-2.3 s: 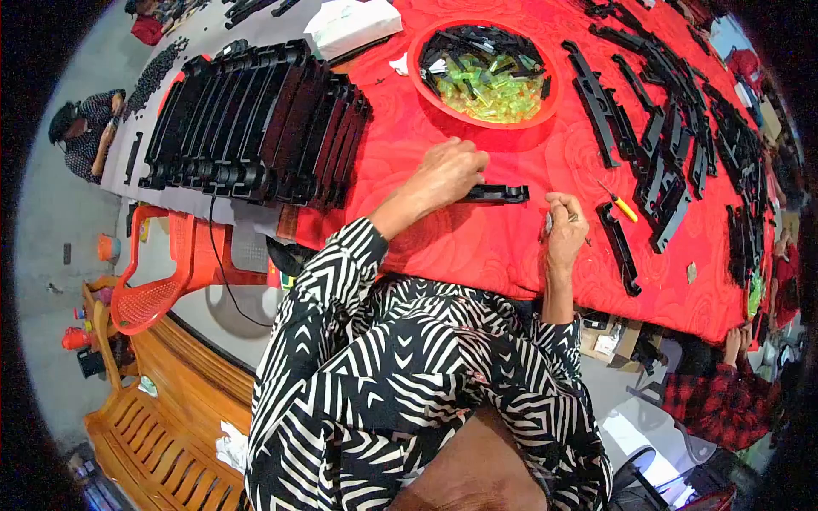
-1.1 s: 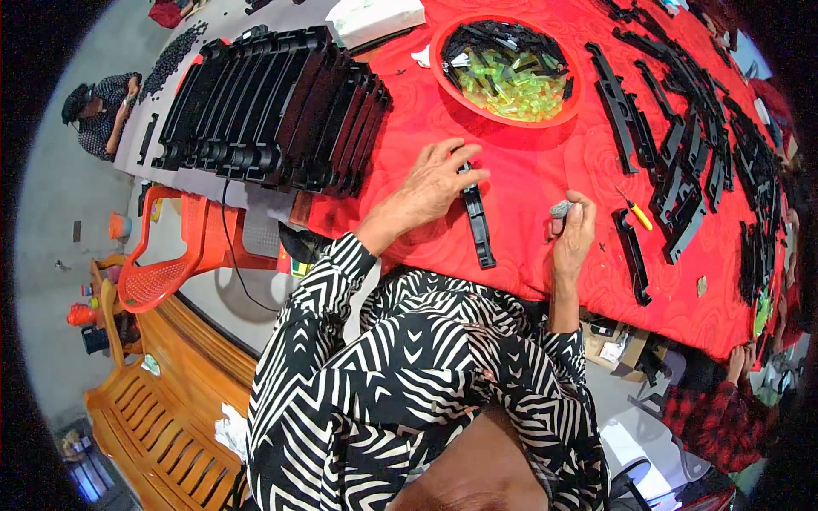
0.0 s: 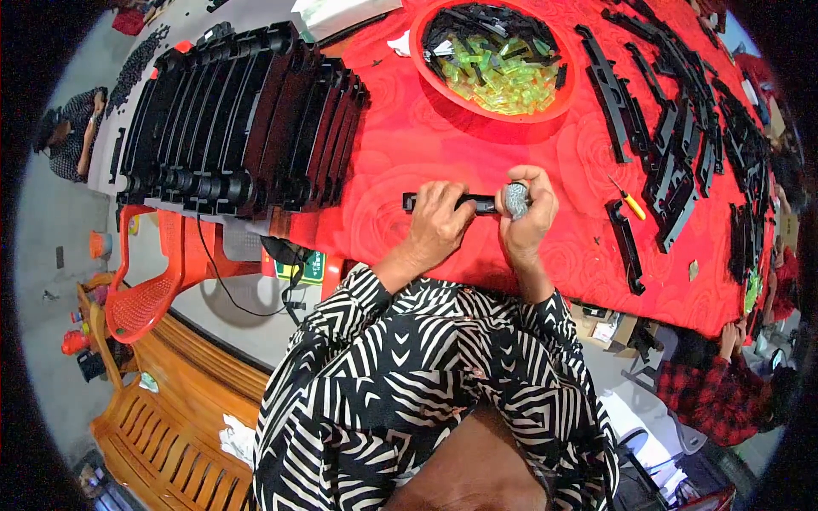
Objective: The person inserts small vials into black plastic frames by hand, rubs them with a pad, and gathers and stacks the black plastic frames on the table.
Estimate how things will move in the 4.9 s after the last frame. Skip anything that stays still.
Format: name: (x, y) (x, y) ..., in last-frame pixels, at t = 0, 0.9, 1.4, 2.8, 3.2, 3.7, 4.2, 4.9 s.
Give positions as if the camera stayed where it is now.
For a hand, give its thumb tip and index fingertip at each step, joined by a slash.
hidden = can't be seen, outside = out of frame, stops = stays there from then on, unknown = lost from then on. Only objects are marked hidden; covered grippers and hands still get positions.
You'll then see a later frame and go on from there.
right hand: (539, 180)/(516, 173) (543, 185)/(518, 180) (533, 181)/(508, 179) (538, 188)/(516, 185) (541, 189)/(514, 184) (529, 185)/(504, 183) (537, 183)/(514, 178) (524, 179)/(500, 179)

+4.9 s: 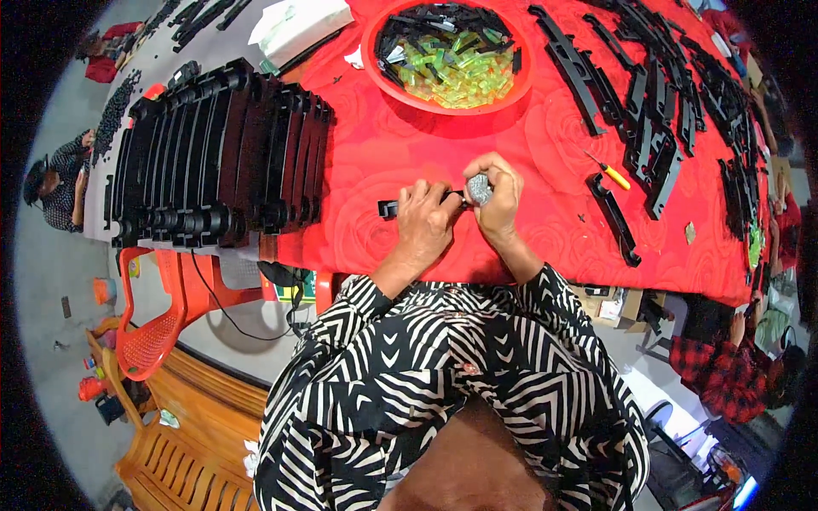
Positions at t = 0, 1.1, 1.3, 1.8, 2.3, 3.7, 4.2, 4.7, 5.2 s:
long black plastic frame: (442, 203) (442, 205) (442, 203) (443, 199) (442, 193) (439, 185) (436, 178) (439, 163) (286, 152)
grey padded hand tool: (479, 188) (489, 195) (486, 193) (522, 185) (538, 192) (480, 225) (470, 235) (466, 235) (451, 229)
left hand: (455, 207)/(455, 203) (452, 212)/(451, 204) (453, 210)/(450, 204) (446, 211)/(456, 198) (440, 204)/(455, 187) (425, 182)/(420, 181) (447, 194)/(428, 174) (448, 191)/(434, 154) (305, 183)/(284, 185)
right hand: (495, 168)/(472, 172) (506, 173)/(483, 175) (503, 173)/(477, 176) (548, 162)/(520, 158) (562, 171)/(542, 170) (497, 200)/(475, 197) (476, 220)/(470, 205) (469, 228)/(468, 202) (452, 242)/(455, 206)

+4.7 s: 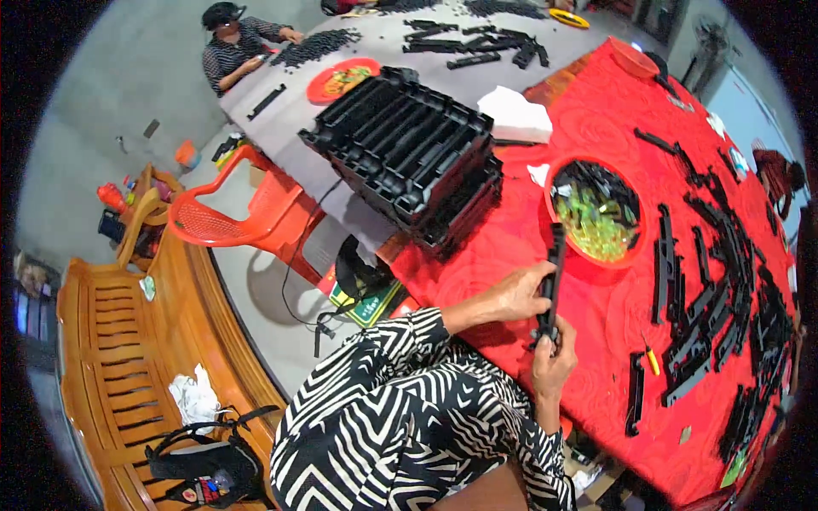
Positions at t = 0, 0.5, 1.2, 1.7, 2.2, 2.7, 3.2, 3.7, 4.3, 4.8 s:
long black plastic frame: (552, 281) (500, 204) (349, 105) hidden hidden hidden hidden hidden hidden hidden
long black plastic frame: (660, 281) (660, 281) (660, 281) (660, 281) (660, 281) (664, 286) (572, 315) (550, 308) stops
grey padded hand tool: (538, 340) (539, 326) (534, 335) (601, 339) hidden hidden hidden hidden hidden hidden
left hand: (545, 303)/(551, 273) (494, 230)/(484, 220) (366, 125)/(356, 120) (478, 226)/(477, 221) (516, 323)/(512, 320) (517, 325)/(513, 321) (532, 261)/(543, 238) (507, 290)/(514, 272) (509, 297)/(519, 277) (511, 297)/(522, 277)
right hand: (544, 336)/(553, 318) (533, 335)/(552, 312) (533, 335)/(541, 320) (589, 331)/(601, 325) (660, 325)/(667, 330) (660, 317)/(658, 328) (581, 368)/(600, 355) (571, 344)/(588, 332) (617, 267)/(622, 263) (609, 237)/(609, 235)

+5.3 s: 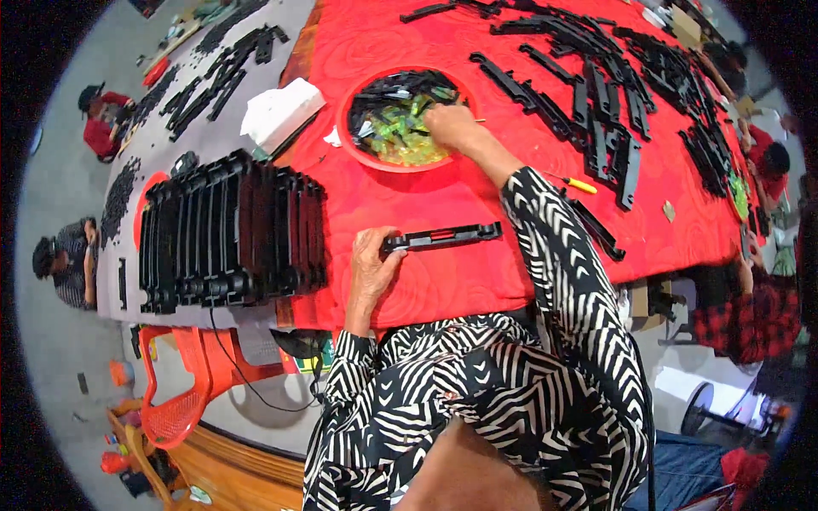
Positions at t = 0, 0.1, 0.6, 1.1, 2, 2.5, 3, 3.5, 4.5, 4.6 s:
long black plastic frame: (442, 236) (438, 238) (426, 240) (426, 240) (429, 236) (432, 240) (437, 243) (435, 259) stops
small yellow-green vial: hidden hidden hidden (452, 281) (432, 235) (436, 236) (440, 241) (445, 247) (440, 257) (440, 257)
left hand: (401, 252)/(393, 232) (396, 255)/(387, 234) (418, 260)/(410, 240) (444, 288)/(442, 280) (422, 244)/(416, 231) (423, 236)/(419, 231) (438, 234)/(429, 229) (434, 260)/(436, 241) stops
right hand: (436, 127)/(435, 125) (429, 132)/(428, 129) (440, 240)/(446, 229) (463, 280)/(464, 274) (448, 235)/(452, 229) (444, 231)/(453, 213) (445, 235)/(454, 222) (455, 245)/(462, 235) (454, 255)/(460, 242) (454, 254)/(461, 239)

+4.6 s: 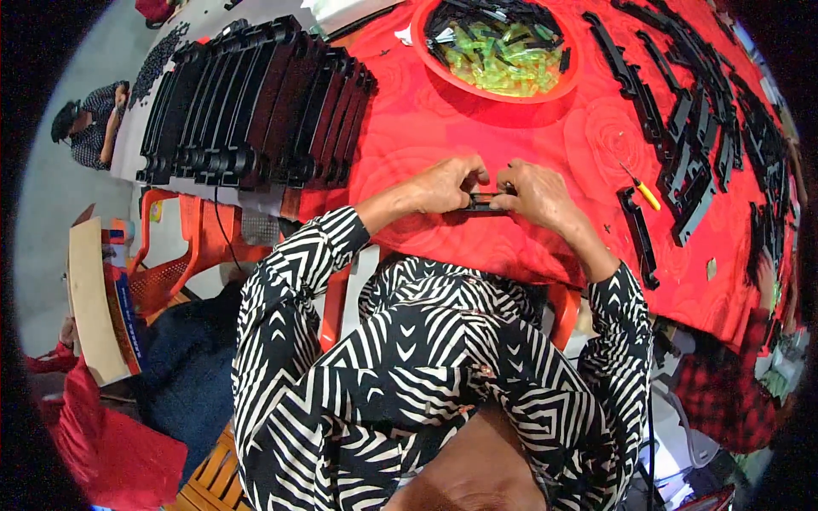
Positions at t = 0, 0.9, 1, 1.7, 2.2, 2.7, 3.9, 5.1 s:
grey padded hand tool: hidden hidden hidden hidden hidden hidden (545, 213) (521, 185)
left hand: (469, 201)/(482, 183) (466, 203)/(480, 185) (465, 202)/(479, 185) (464, 208)/(473, 191) (470, 217)/(490, 190) (470, 213)/(485, 182) (469, 215)/(477, 193) (482, 210)/(476, 186)
right hand: (498, 202)/(510, 189) (497, 202)/(508, 192) (497, 203)/(508, 192) (503, 199)/(514, 188) (494, 219)/(492, 204) (494, 217)/(491, 205) (538, 210)/(542, 188) (531, 168)/(512, 164)

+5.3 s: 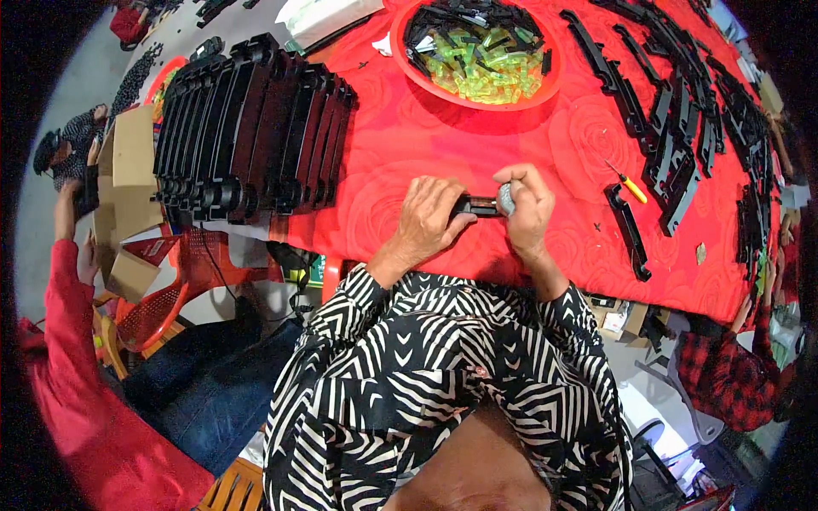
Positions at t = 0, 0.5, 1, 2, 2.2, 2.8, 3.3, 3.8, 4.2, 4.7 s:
grey padded hand tool: (506, 198) (492, 194) (478, 192) hidden hidden hidden hidden hidden hidden hidden
small black plastic cover strip: hidden hidden hidden hidden hidden hidden (494, 149) (498, 232) (480, 205) (479, 202)
left hand: (472, 215)/(463, 189) (473, 217)/(461, 193) (474, 215)/(464, 197) (469, 214)/(471, 207) (470, 215)/(471, 207) (470, 217)/(471, 203) (480, 166)/(482, 158) (484, 240)/(480, 233) (457, 219)/(456, 205) (462, 221)/(463, 206)
right hand: (518, 180)/(502, 177) (503, 175)/(485, 173) (483, 176)/(465, 178) (511, 69)/(510, 67) (487, 65)/(489, 63) (491, 42)/(496, 44) (507, 132)/(504, 136) (510, 226)/(513, 230) (507, 199)/(510, 206) (502, 198)/(509, 204)

